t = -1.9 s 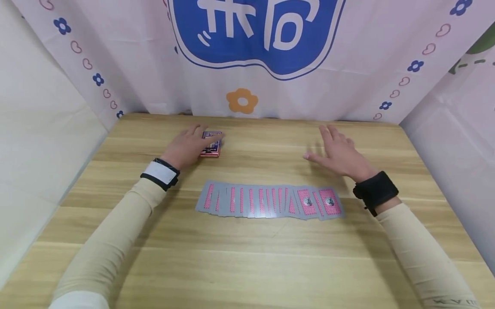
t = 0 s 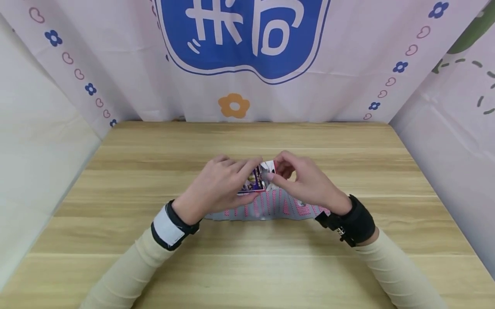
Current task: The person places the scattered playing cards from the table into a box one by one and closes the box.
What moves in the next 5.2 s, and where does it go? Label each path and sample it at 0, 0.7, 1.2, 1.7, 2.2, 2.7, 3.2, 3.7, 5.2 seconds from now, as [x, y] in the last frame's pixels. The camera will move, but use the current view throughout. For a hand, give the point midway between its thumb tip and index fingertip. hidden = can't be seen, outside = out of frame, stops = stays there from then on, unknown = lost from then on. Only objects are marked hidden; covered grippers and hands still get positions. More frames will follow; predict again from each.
purple and red playing card box: [250, 179] [251, 179] [248, 178] [242, 169] [244, 170] [250, 186] [240, 175] [242, 178] [247, 183]
pink-backed playing card: hidden hidden hidden hidden hidden hidden [322, 200] [323, 199] [294, 181]
left hand: [254, 178] [256, 179] [252, 177] [247, 168] [252, 171] [257, 187] [248, 176] [250, 179] [253, 183]
right hand: [263, 175] [268, 170] [260, 171] [259, 172] [262, 181] [272, 194] [305, 195] [312, 197] [289, 179]

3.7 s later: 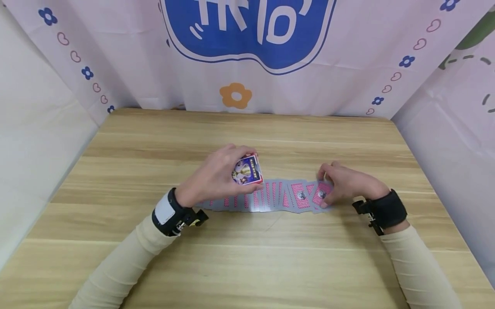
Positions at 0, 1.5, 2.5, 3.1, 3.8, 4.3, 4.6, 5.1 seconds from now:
purple and red playing card box: [244, 171] [249, 176] [251, 175] [253, 184] [247, 187] [254, 192] [249, 190] [243, 192]
pink-backed playing card: [323, 194] [297, 175] [285, 169] [281, 184] [266, 184] [268, 190] hidden hidden
left hand: [252, 171] [254, 176] [257, 176] [260, 185] [255, 187] [260, 193] [255, 190] [250, 193]
right hand: [313, 192] [291, 173] [282, 169] [274, 184] [272, 181] [262, 187] [278, 186] [307, 194]

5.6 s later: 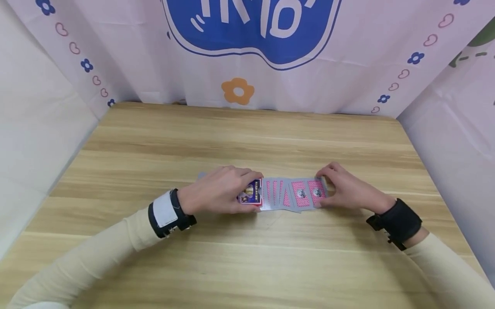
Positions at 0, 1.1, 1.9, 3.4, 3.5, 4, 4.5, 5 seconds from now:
purple and red playing card box: [248, 192] [258, 182] [257, 185] [244, 186] [244, 186] [245, 188] stops
pink-backed playing card: [317, 192] [305, 170] [291, 178] [272, 178] [269, 180] [261, 182] stops
left hand: [255, 193] [265, 182] [265, 185] [250, 183] stops
right hand: [309, 191] [300, 163] [285, 169] [279, 176] [275, 177] [263, 181] [259, 184] [257, 187]

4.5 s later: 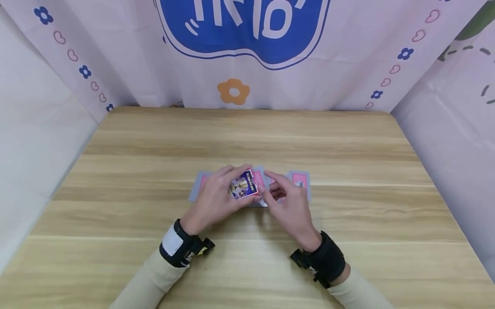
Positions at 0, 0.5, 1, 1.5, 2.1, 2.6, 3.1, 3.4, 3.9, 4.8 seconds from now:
purple and red playing card box: [242, 185] [243, 187] [237, 181] [230, 177] [238, 179] [240, 176] [244, 181] stops
pink-backed playing card: [299, 184] [299, 184] [299, 187] [299, 186] [306, 186] [297, 160] [281, 171] [277, 171] [266, 168] [257, 173]
left hand: [248, 182] [248, 183] [243, 177] [236, 174] [242, 177] [244, 173] [249, 178] [250, 178] [247, 176] [247, 176]
right hand: [255, 181] [253, 184] [292, 174] [293, 184] [299, 186] [284, 151] [276, 160] [273, 160] [270, 162] [266, 170]

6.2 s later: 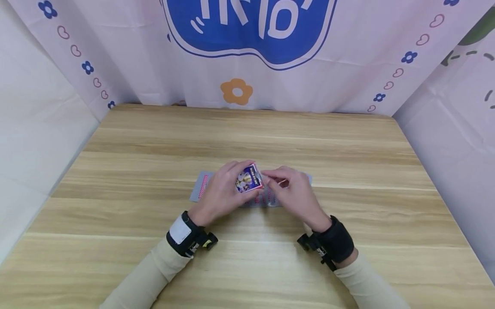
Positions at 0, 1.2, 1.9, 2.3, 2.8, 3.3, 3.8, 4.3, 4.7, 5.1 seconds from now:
pink-backed playing card: hidden [300, 187] [298, 177] [281, 168] [275, 167] [263, 172] [259, 176] [259, 176] hidden hidden
right hand: [259, 176] [298, 185] [294, 168] [281, 157] [273, 158] [266, 166] [259, 172] [253, 175] [255, 174] [290, 170]

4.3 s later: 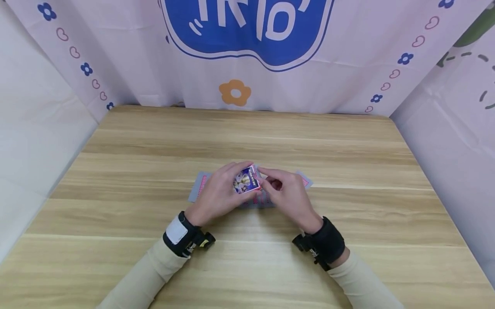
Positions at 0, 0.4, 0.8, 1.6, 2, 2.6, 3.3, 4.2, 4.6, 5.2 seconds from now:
pink-backed playing card: [302, 184] [302, 184] [302, 184] [296, 184] [300, 177] [281, 165] [270, 165] [253, 170] [251, 172] hidden
right hand: [252, 175] [253, 175] [288, 170] [296, 188] [294, 174] [276, 155] [263, 155] [259, 162] [252, 171] [247, 173]

